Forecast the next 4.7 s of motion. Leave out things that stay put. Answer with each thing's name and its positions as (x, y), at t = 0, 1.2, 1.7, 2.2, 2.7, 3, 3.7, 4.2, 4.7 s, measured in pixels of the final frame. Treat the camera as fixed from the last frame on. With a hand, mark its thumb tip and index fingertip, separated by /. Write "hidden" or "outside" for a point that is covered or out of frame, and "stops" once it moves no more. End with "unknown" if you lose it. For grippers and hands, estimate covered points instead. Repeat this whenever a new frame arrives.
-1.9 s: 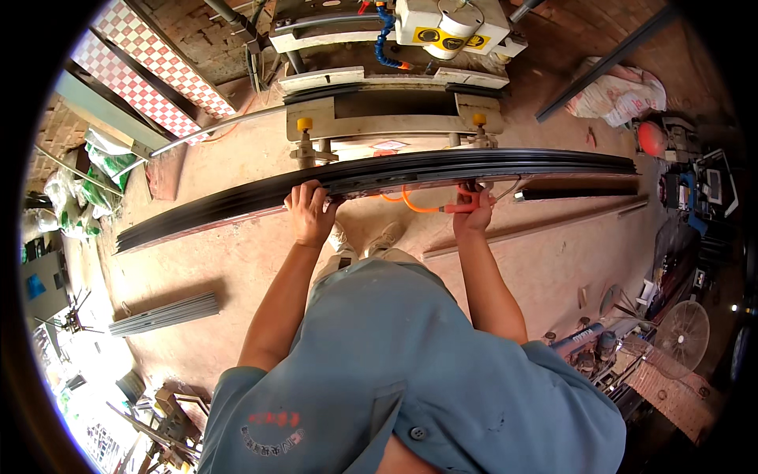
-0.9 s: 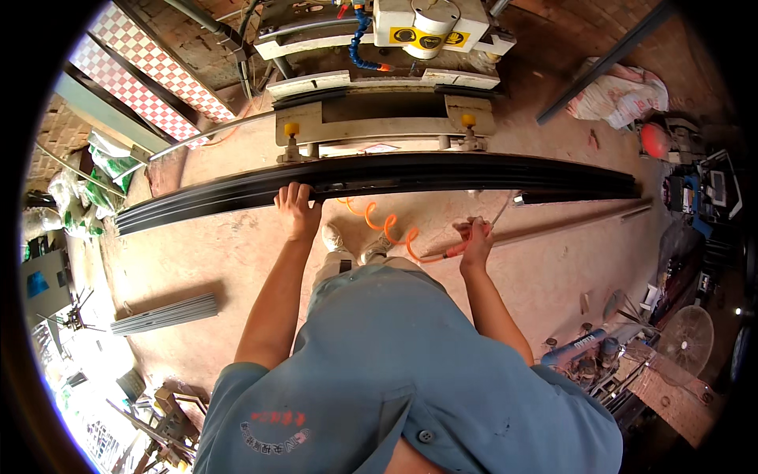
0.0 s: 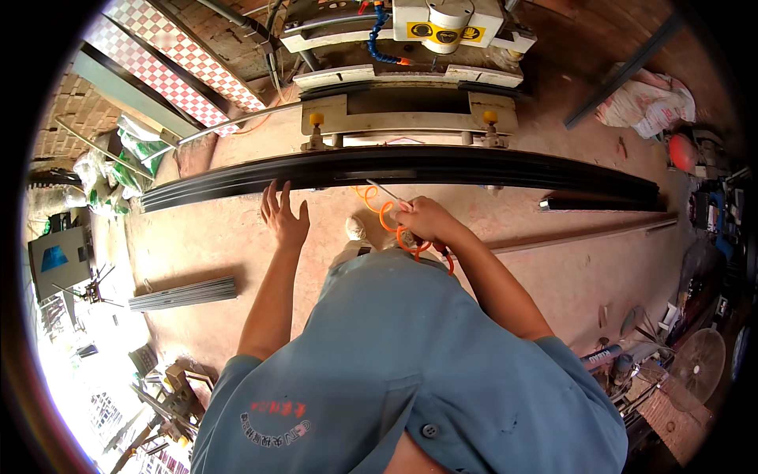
long black profile with red film: (397, 165) (372, 164) (404, 160) (397, 160) (349, 164) (350, 165) (362, 161) (383, 160) (380, 167)
red air blow gun with orange coiled hose: (409, 209) (403, 205) (406, 197) (405, 197) (397, 215) (374, 204) (425, 222) (432, 209) (400, 218)
left hand: (302, 202)/(289, 181) (304, 192)/(282, 154) (307, 185)/(294, 148) (307, 187)/(293, 147) (310, 186)/(296, 147) (310, 186)/(297, 147) (329, 179)/(323, 146) (342, 185)/(334, 144) (345, 189)/(335, 147)
right hand: (395, 215)/(414, 226) (397, 202)/(408, 216) (407, 197)/(414, 209) (402, 201)/(409, 208) (380, 211)/(388, 225) (358, 202)/(366, 219) (429, 195)/(421, 200) (440, 188)/(432, 193) (389, 217)/(394, 229)

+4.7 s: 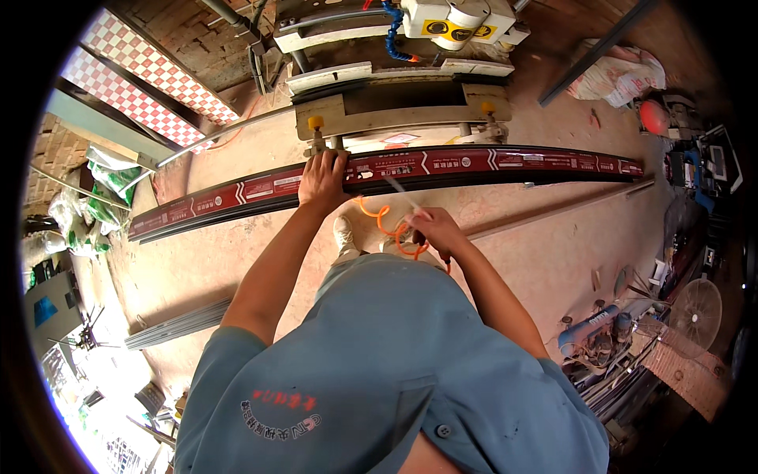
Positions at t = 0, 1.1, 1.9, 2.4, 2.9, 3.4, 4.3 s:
long black profile with red film: (394, 167) (398, 162) (401, 164) (405, 159) (402, 159) (394, 160) (408, 161)
red air blow gun with orange coiled hose: (420, 216) (397, 205) (382, 208) (377, 198) (377, 210) (396, 224) (487, 173)
left hand: (359, 193)/(346, 151) (359, 191)/(346, 148) (361, 192)/(350, 151) (359, 190)/(349, 151) (359, 191)/(349, 152) (362, 192)/(351, 149) (344, 202)/(331, 175)
right hand: (411, 216)/(415, 227) (394, 206)/(409, 216) (383, 209)/(394, 219) (375, 214)/(384, 215) (368, 212)/(384, 222) (378, 221)/(378, 226) (485, 142)/(481, 163)

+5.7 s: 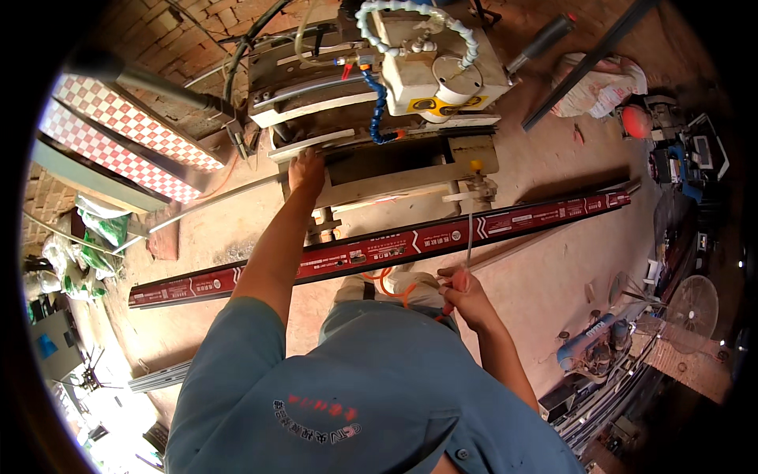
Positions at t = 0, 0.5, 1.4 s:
red air blow gun with orange coiled hose: (461, 280) (490, 257) (538, 226)
short black profile strip: (320, 154) (422, 174) (462, 152)
short black profile strip: (469, 130) (469, 130) (481, 143)
left hand: (318, 166)/(318, 158) (426, 179)/(423, 166) (464, 158)/(465, 143)
right hand: (441, 284)/(441, 271) (477, 254)/(475, 244) (530, 219)/(526, 233)

